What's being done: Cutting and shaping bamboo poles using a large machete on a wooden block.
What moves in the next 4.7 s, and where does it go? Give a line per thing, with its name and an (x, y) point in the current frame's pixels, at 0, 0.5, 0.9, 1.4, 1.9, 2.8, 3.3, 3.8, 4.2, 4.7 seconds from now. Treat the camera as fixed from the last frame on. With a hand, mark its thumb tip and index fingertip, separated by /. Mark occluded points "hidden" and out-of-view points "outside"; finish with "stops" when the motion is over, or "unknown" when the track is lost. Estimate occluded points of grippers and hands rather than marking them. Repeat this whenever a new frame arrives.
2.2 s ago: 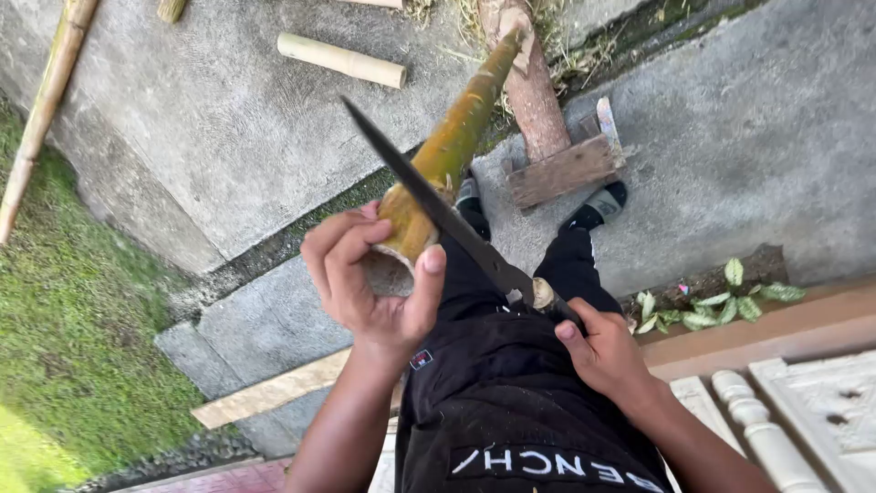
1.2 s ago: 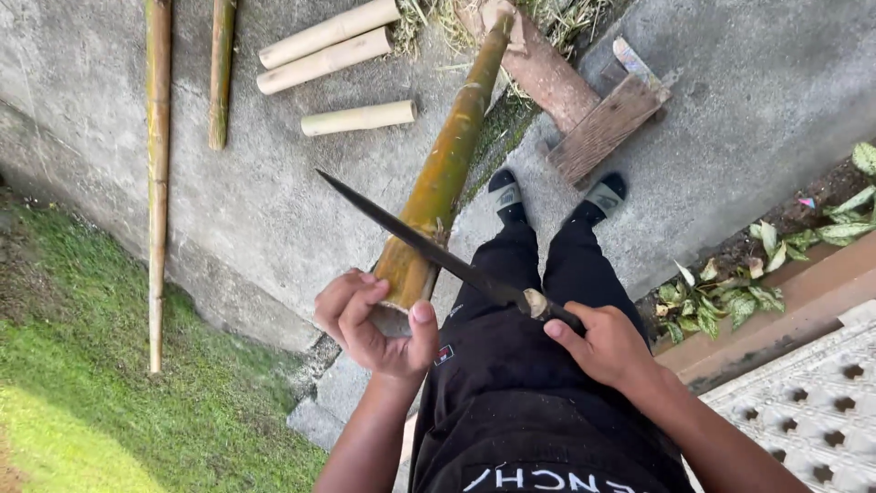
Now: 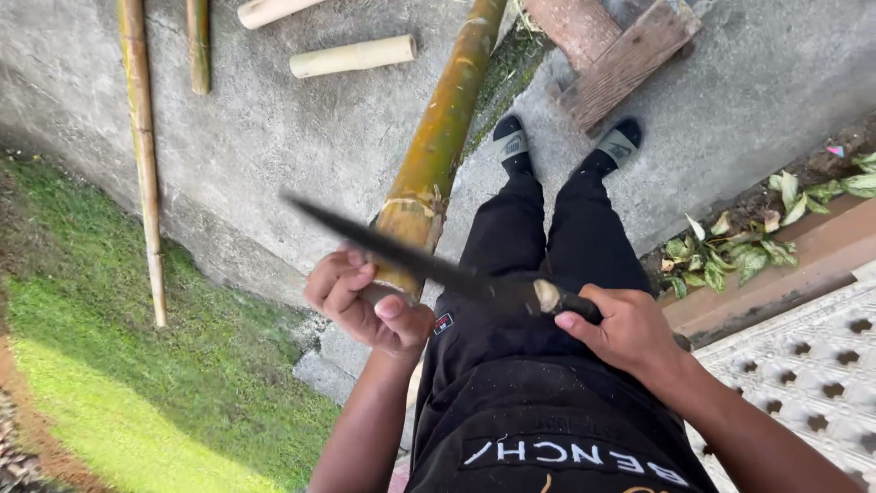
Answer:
thick green-yellow bamboo pole: (442, 127) (443, 136) (448, 146) (453, 135) (448, 133) (438, 128) (432, 135) (432, 139) (433, 136) (443, 137)
long dark machete: (463, 281) (467, 279) (470, 250) (467, 252) (453, 275) (451, 240) (453, 240) (460, 232) (458, 254) (457, 255)
left hand: (386, 304)/(368, 275) (366, 303)/(361, 276) (373, 318)/(374, 294) (365, 319)/(369, 296) (353, 307)/(354, 286) (333, 298)/(336, 274) (318, 297)/(324, 270) (329, 297)/(335, 269) (338, 300)/(338, 271) (344, 295)/(349, 267)
right hand: (561, 314)/(581, 305) (557, 317)/(584, 314) (556, 312)/(579, 301) (542, 301)/(566, 293) (548, 297)/(578, 298) (540, 295)/(570, 294) (537, 294)/(570, 297) (540, 287)/(571, 292) (555, 291)/(587, 293) (548, 296)/(575, 296)

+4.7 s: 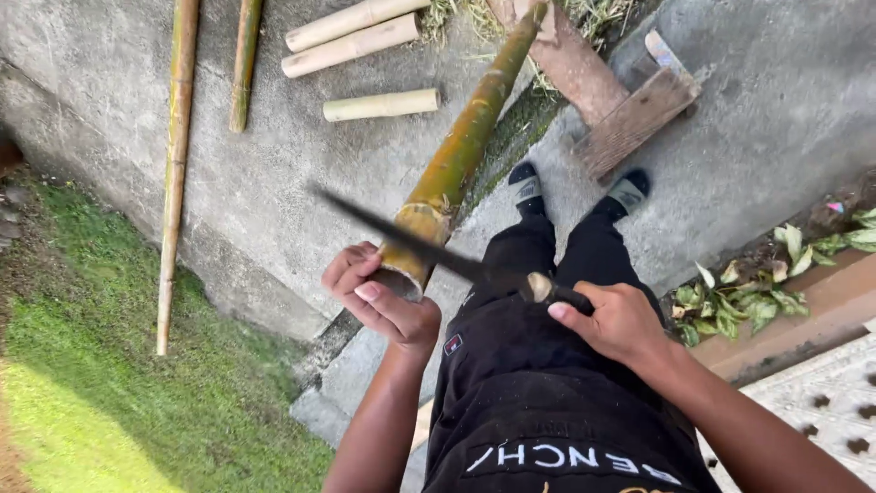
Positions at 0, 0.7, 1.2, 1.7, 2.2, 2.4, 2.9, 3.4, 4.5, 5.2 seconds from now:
thick green-yellow bamboo pole: (461, 151) (473, 149) (477, 142) (473, 138) (473, 139) (475, 138) (464, 146) (471, 149) (459, 154) (446, 156)
long dark machete: (468, 268) (479, 237) (466, 274) (452, 267) (464, 239) (463, 239) (468, 251) (467, 247) (483, 233) (489, 220)
left hand: (367, 286)/(372, 263) (386, 299)/(393, 275) (385, 290)/(389, 270) (405, 269)/(373, 257) (387, 261)/(378, 252) (383, 263)/(375, 252) (367, 280)/(371, 262) (376, 289)/(376, 269) (368, 275)/(369, 257) (369, 263)/(370, 241)
right hand: (554, 308)/(580, 312) (553, 298)/(580, 301) (553, 307)/(579, 309) (544, 307)/(579, 318) (547, 299)/(569, 307) (545, 297)/(576, 306) (549, 304)/(582, 306) (548, 306)/(582, 307) (558, 302)/(572, 301) (555, 278)/(580, 286)

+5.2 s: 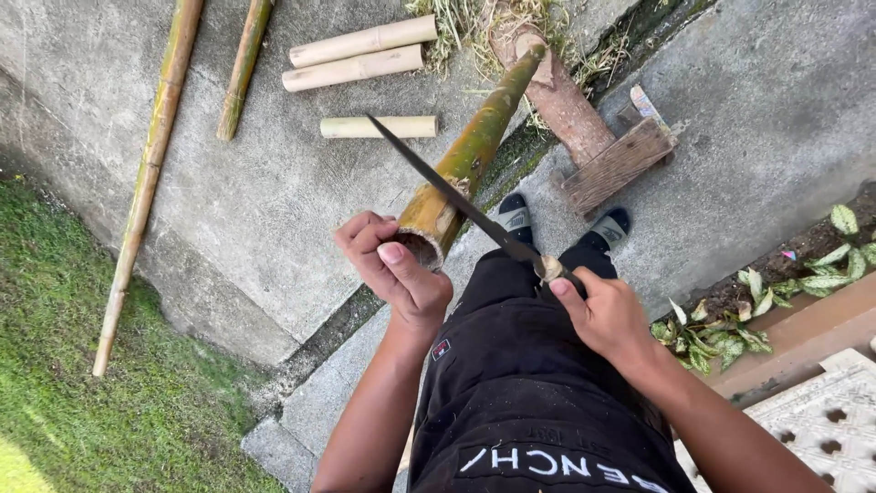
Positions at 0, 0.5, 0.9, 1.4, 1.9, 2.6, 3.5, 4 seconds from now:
thick green-yellow bamboo pole: (475, 148) (489, 140) (495, 135) (494, 136) (505, 132) (510, 139) (517, 132) (523, 139)
long dark machete: (493, 229) (497, 242) (486, 255) (465, 291) (472, 272) (484, 246) (492, 249) (470, 284)
left hand: (391, 245)/(391, 226) (396, 248)/(397, 231) (403, 254)/(401, 237) (401, 264)/(396, 243) (410, 260)/(407, 243) (416, 273)/(412, 258) (419, 277)/(411, 256) (419, 273)/(405, 253)
right hand: (556, 286)/(576, 298) (560, 296)/(576, 300) (556, 300)/(573, 306) (554, 307)/(572, 310) (551, 303)/(567, 305) (552, 301)/(572, 306) stops

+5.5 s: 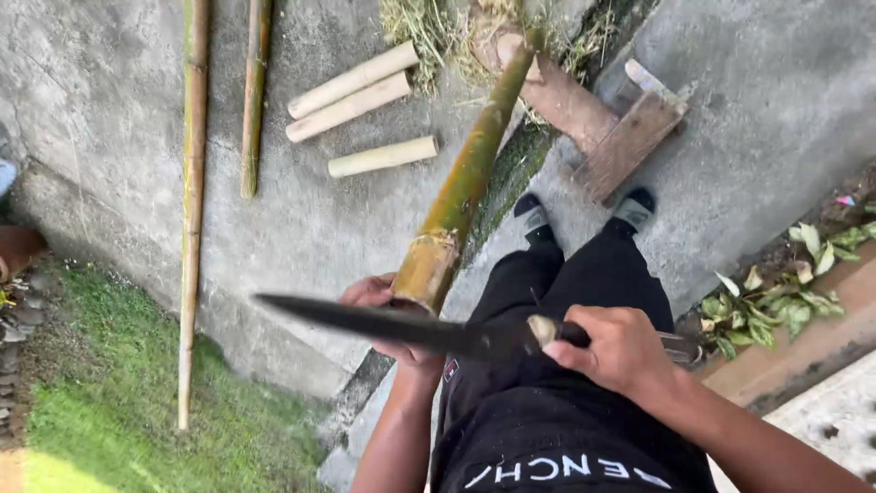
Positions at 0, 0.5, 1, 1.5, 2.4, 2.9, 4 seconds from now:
thick green-yellow bamboo pole: (472, 167) (473, 172) (470, 170) (474, 160) (474, 160) (487, 179) (461, 202)
long dark machete: (458, 337) (471, 282) (489, 263) (473, 300) (477, 288) (567, 213) (617, 212)
left hand: (399, 319)/(386, 297) (397, 319)/(394, 299) (401, 310)/(395, 292) (407, 309)/(397, 291) (405, 283)/(406, 275) (493, 278)/(477, 259) (437, 335)/(408, 287)
right hand: (549, 328)/(579, 319) (545, 310)/(580, 313) (556, 307)/(592, 313) (554, 310)/(585, 308) (556, 316)/(587, 322) (614, 269)/(623, 300) (662, 285)/(663, 325)

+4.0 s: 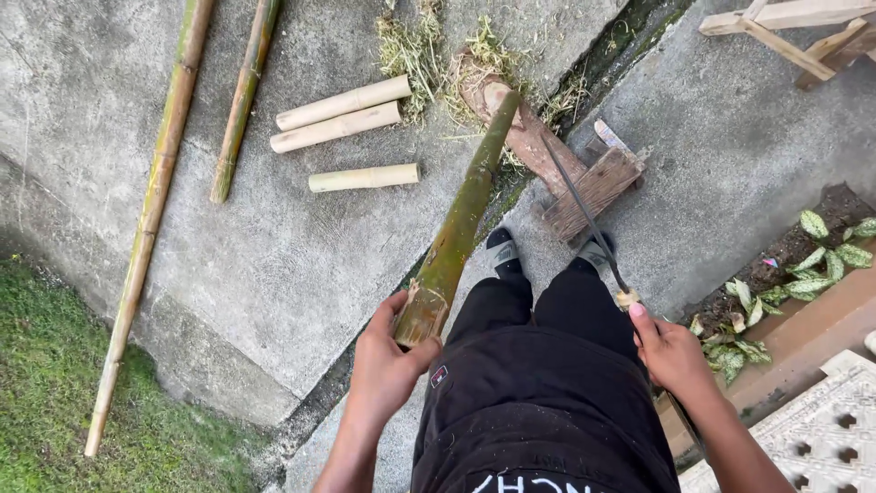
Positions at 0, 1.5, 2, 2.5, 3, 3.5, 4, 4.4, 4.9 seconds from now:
thick green-yellow bamboo pole: (464, 216) (474, 197) (477, 194) (476, 203) (477, 197) (483, 194) stops
long dark machete: (600, 241) (503, 314) (505, 294) (500, 302) (495, 306) (496, 292) (502, 279) (492, 298) (502, 286)
left hand: (433, 343)/(403, 296) (470, 307)/(443, 299) (466, 306)/(444, 301) (467, 314)/(445, 308) (470, 310)/(447, 307) (465, 310)/(443, 307) (475, 312)/(453, 306) stops
right hand: (638, 310)/(636, 348) (574, 356)/(593, 363) (564, 330)/(591, 330) (559, 336)/(588, 341) (561, 343)/(588, 345) (560, 329)/(596, 341) (560, 335)/(593, 342) (559, 339)/(587, 343) (564, 327)/(600, 339)

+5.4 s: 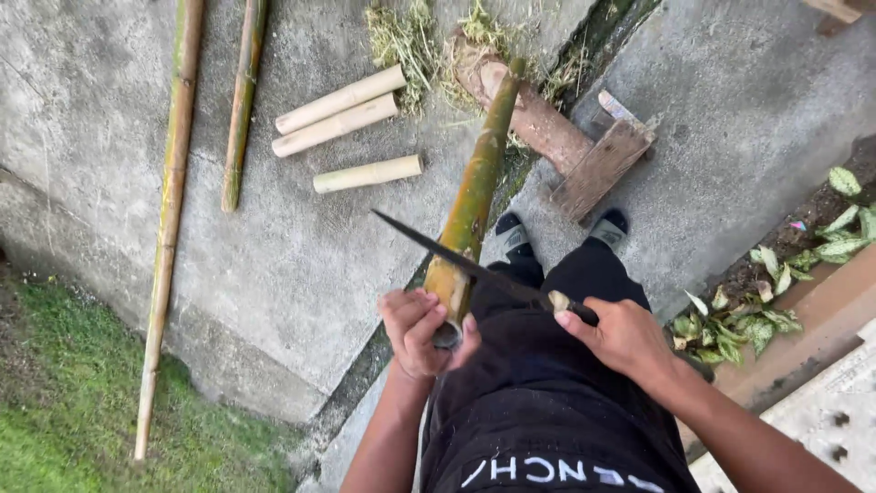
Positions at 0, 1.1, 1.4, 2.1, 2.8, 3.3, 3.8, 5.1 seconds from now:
long dark machete: (498, 281) (496, 294) (496, 294) (482, 316) (491, 285) (494, 276) (474, 308) (491, 290)
right hand: (561, 330)/(600, 342) (560, 335)/(597, 348) (561, 327)/(594, 338) (558, 342)/(586, 343) (556, 320)/(587, 325) (555, 328)/(583, 333) (553, 340)/(575, 339) (558, 324)/(592, 335)

